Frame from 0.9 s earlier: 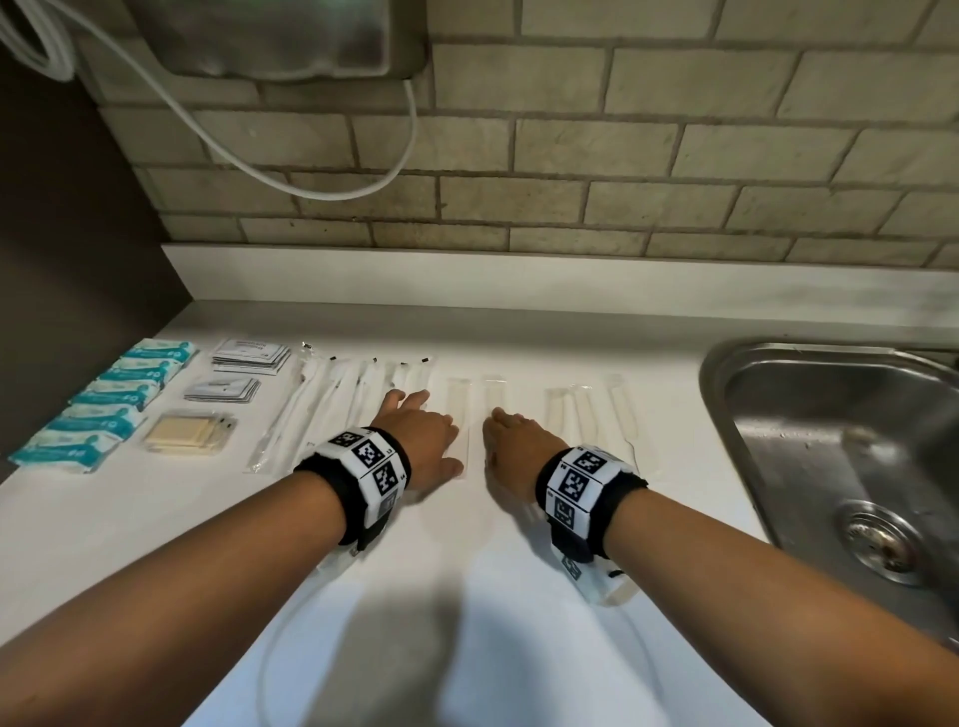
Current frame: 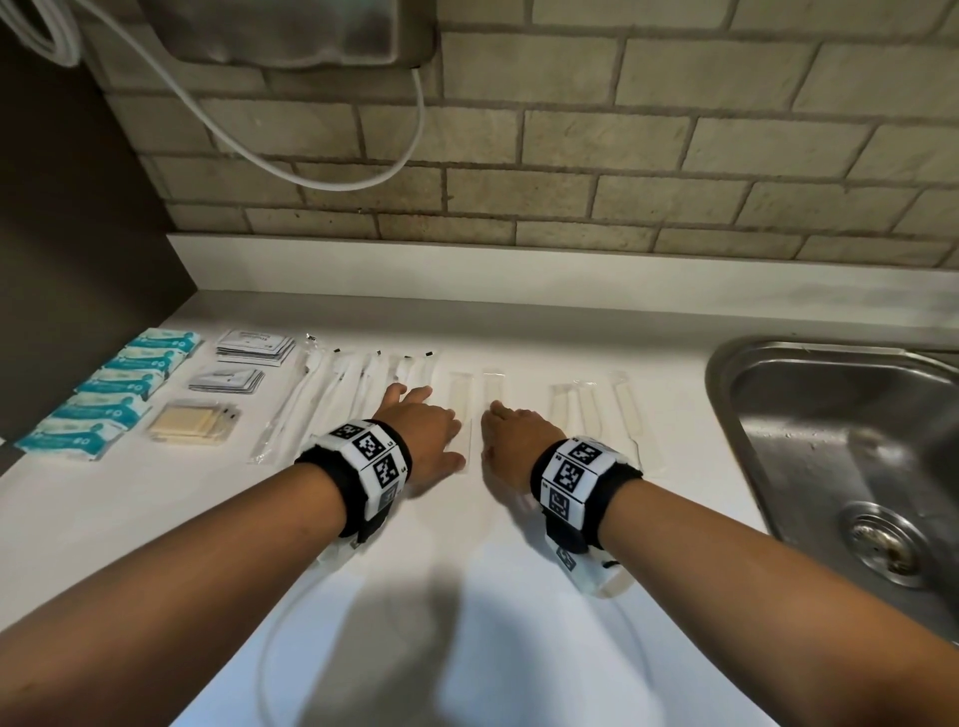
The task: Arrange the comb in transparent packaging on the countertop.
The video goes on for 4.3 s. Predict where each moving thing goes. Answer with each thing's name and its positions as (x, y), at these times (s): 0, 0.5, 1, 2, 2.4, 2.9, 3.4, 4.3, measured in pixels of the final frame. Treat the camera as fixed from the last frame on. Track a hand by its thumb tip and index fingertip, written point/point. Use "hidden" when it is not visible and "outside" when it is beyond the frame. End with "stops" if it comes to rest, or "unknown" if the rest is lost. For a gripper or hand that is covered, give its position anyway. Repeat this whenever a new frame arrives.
comb in clear wrapper: (560, 420) (560, 420) (564, 419) (535, 422) stops
comb in clear wrapper: (592, 420) (592, 420) (594, 420) (562, 423) stops
comb in clear wrapper: (634, 423) (634, 423) (634, 423) (634, 423) (634, 423) (634, 423) (636, 418) (606, 424)
left hand: (466, 454)/(440, 448) (466, 455)/(440, 450) (530, 439)/(529, 414) (546, 466)/(526, 446) (543, 466)/(526, 442) (543, 463)/(521, 448) (587, 463)/(563, 448) (586, 474)/(564, 455)
right hand: (490, 454)/(488, 417) (490, 449)/(489, 422) (564, 422)/(559, 403) (567, 452)/(561, 417) (569, 453)/(564, 423) (571, 452)/(565, 417) (659, 454)/(639, 422) (610, 462)/(605, 435)

